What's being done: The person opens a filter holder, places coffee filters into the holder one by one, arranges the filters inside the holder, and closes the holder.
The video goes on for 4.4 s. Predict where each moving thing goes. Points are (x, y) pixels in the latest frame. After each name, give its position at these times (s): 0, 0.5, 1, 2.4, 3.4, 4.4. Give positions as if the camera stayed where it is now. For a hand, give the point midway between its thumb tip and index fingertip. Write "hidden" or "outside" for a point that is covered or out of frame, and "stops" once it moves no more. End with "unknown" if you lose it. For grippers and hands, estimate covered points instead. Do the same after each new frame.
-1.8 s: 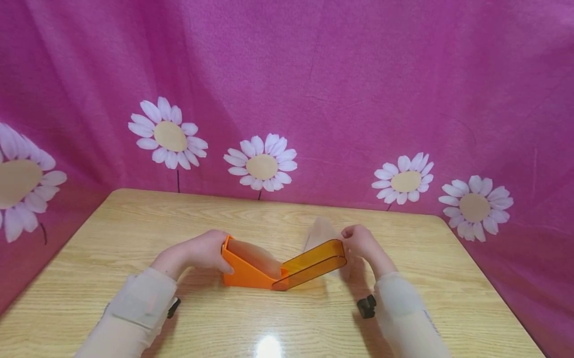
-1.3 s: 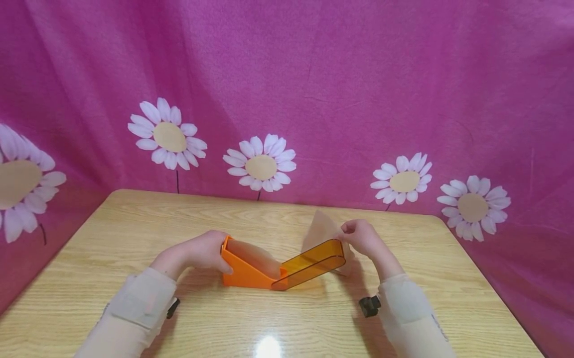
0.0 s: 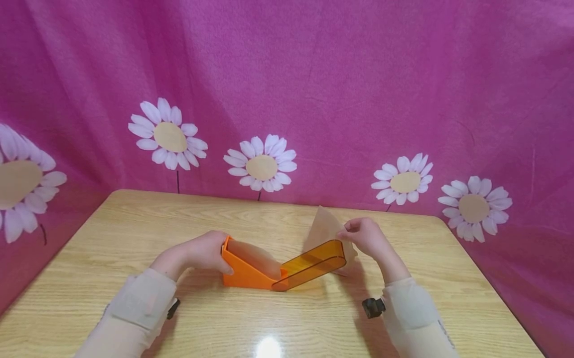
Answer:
brown paper coffee filter: (326, 234) (324, 232) (322, 229) (322, 223) (313, 217) (292, 224)
right hand: (340, 233) (339, 231) (338, 229) (337, 220) (330, 214) (309, 219)

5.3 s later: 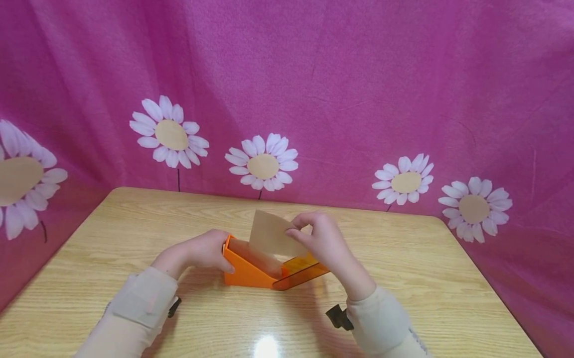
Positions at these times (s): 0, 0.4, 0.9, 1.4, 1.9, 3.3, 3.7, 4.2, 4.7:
brown paper coffee filter: (275, 235) (271, 240) (267, 245) (263, 248) (260, 252) (255, 255) stops
right hand: (291, 231) (285, 235) (280, 239) (275, 243) (272, 245) (267, 251) stops

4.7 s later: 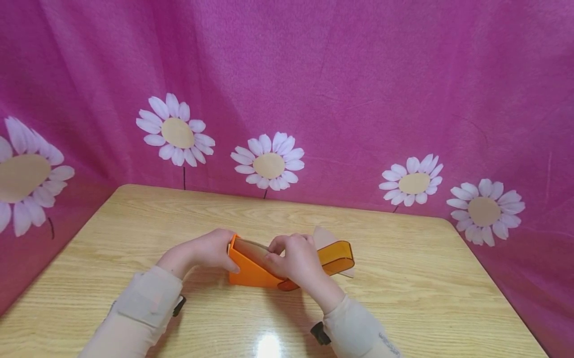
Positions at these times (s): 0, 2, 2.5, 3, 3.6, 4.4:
orange filter holder with translucent hinged lid: (258, 271) (259, 270) (259, 271) (262, 269) (266, 267) (271, 266)
brown paper coffee filter: (331, 250) (330, 246) (333, 234) (335, 223) (338, 213) (331, 202)
left hand: (246, 260) (246, 260) (246, 260) (248, 259) (252, 257) (258, 256)
right hand: (273, 251) (343, 242) (347, 231) (351, 216) (354, 208) (351, 198)

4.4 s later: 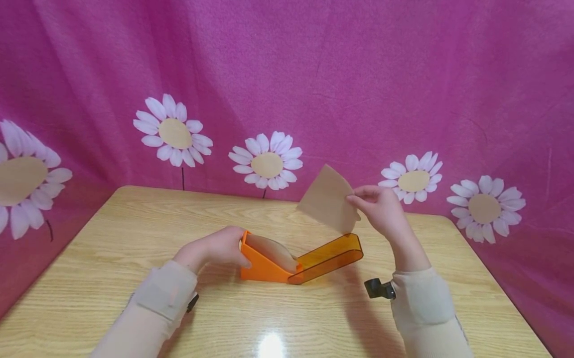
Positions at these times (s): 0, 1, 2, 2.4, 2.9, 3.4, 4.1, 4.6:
brown paper coffee filter: (329, 201) (307, 216) (289, 233) (286, 240) (282, 243) (278, 248) (276, 252) (275, 253)
right hand: (349, 197) (327, 210) (306, 224) (301, 228) (297, 232) (290, 239) (287, 246) (285, 249)

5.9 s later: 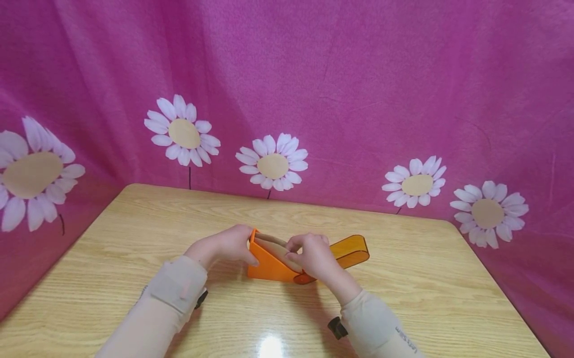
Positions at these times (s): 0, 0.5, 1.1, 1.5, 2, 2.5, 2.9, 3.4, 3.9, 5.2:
right hand: (289, 252) (293, 250) (338, 245) (348, 246) (343, 241) (328, 237) (315, 248) (303, 252) (297, 250) (289, 253)

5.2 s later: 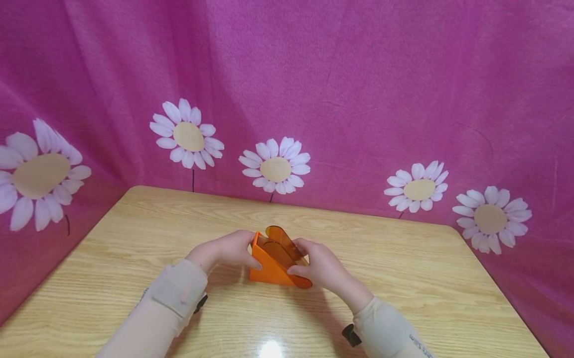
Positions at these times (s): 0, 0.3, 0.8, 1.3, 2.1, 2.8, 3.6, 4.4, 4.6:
orange filter holder with translucent hinged lid: (278, 263) (278, 262) (277, 262) (277, 262) (276, 262) (297, 252) (309, 246) stops
left hand: (268, 258) (268, 258) (268, 257) (269, 257) (270, 257) (293, 245) (304, 240) (294, 233) (291, 235)
right hand: (291, 256) (290, 256) (288, 256) (287, 255) (286, 255) (308, 244) (319, 239) (324, 237) (327, 238)

